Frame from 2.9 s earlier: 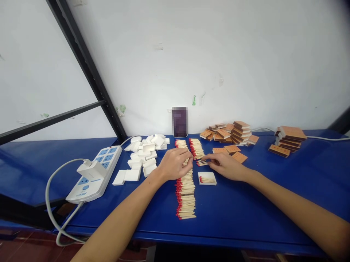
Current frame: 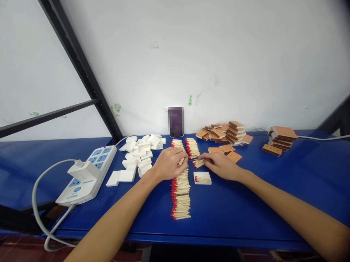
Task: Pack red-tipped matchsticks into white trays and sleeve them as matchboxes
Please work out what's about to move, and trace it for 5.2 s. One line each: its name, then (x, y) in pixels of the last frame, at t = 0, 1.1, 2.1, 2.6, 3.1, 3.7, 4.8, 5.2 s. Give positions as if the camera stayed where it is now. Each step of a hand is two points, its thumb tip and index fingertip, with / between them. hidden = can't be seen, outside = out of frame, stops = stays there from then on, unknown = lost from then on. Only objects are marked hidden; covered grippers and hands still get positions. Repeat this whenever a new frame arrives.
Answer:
left hand: (186, 158)/(187, 160) (186, 158)/(187, 161) (187, 159)/(187, 162) (187, 159)/(187, 161) (187, 159)/(187, 162) (182, 155)/(183, 159) (169, 143)/(167, 151) (169, 143)/(168, 151)

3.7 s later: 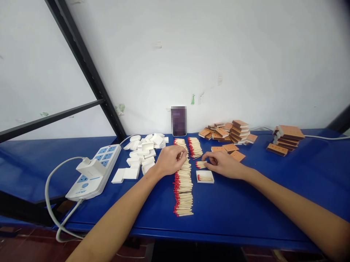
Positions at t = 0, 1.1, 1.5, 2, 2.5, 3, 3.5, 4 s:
left hand: (185, 154)/(186, 158) (171, 142)/(170, 150) (172, 142)/(171, 150) (172, 142)/(170, 150) (171, 143)/(171, 150) (172, 143)/(172, 150) (194, 165)/(195, 165) (203, 181)/(201, 170)

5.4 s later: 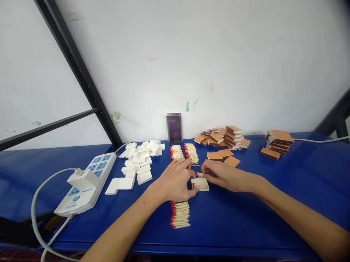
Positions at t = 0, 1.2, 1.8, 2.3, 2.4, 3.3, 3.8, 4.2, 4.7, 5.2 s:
bunch of red-tipped matchsticks: (200, 175) (203, 181) (202, 182) (202, 183) (203, 184) (206, 186) (207, 188) (207, 186) (206, 186) (203, 183)
left hand: (200, 191)/(195, 180) (202, 191)/(197, 183) (202, 190)/(196, 185) (202, 193)/(198, 187) (202, 194)/(200, 188) (202, 190)/(205, 191) (201, 190)/(208, 189) (202, 191)/(210, 190) (202, 191)/(208, 190) (202, 192)/(198, 181)
right hand: (205, 175)/(208, 178) (210, 176)/(207, 178) (210, 179)/(209, 182) (207, 173)/(212, 177) (205, 174)/(211, 177) (205, 178)/(205, 178) (207, 165)/(206, 168) (206, 167)/(203, 168) (204, 176)/(206, 179) (205, 179)/(208, 183)

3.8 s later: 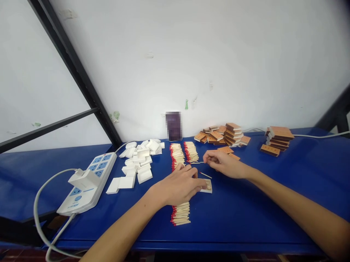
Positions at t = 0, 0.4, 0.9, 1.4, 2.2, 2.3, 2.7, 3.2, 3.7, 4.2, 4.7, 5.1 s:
white matchbox tray: (205, 186) (206, 185) (205, 185) (203, 182) (202, 181) (202, 182) (202, 181) (203, 182) (203, 181) (202, 181) (201, 178) (199, 177)
bunch of red-tipped matchsticks: (207, 185) (207, 183) (206, 183) (203, 181) (202, 180) (202, 179) (202, 180) (202, 181) (203, 180) (203, 180) (201, 177) (199, 177)
left hand: (201, 188)/(208, 187) (202, 188)/(210, 187) (202, 188)/(208, 187) (202, 189)/(198, 179) (203, 188)/(200, 182) (202, 188)/(199, 183) (203, 188)/(199, 179) (202, 187)/(202, 183) (201, 187)/(199, 184) (200, 188)/(199, 177) (200, 179)/(194, 177) (175, 150)/(169, 163)
right hand: (207, 162)/(206, 165) (206, 164)/(203, 166) (205, 173)/(206, 176) (205, 177)/(208, 180) (206, 176)/(205, 176) (206, 177)/(201, 175) (206, 177)/(209, 181) (207, 179)/(206, 179) (204, 168)/(202, 170) (198, 165)/(196, 164) (197, 164)/(196, 162) (197, 164)/(194, 165)

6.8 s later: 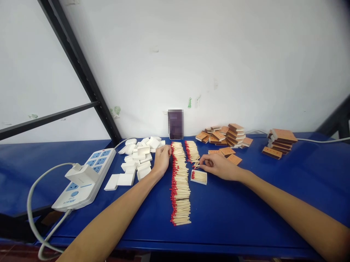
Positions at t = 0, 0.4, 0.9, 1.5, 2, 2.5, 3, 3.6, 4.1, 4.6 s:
left hand: (170, 147)/(169, 155) (170, 147)/(170, 155) (170, 146)/(170, 155) (170, 146)/(170, 155) (170, 146)/(170, 155) (170, 146)/(170, 155) (196, 181)/(198, 171) (191, 160)/(190, 163) (169, 146)/(173, 154) (170, 145)/(174, 152)
right hand: (200, 166)/(202, 168) (201, 166)/(201, 164) (201, 166)/(196, 163) (199, 166)/(195, 164) (202, 168)/(203, 170) (202, 168)/(198, 169) (200, 167)/(200, 169) (200, 169)/(201, 172) (200, 164)/(200, 166) (201, 165)/(200, 168)

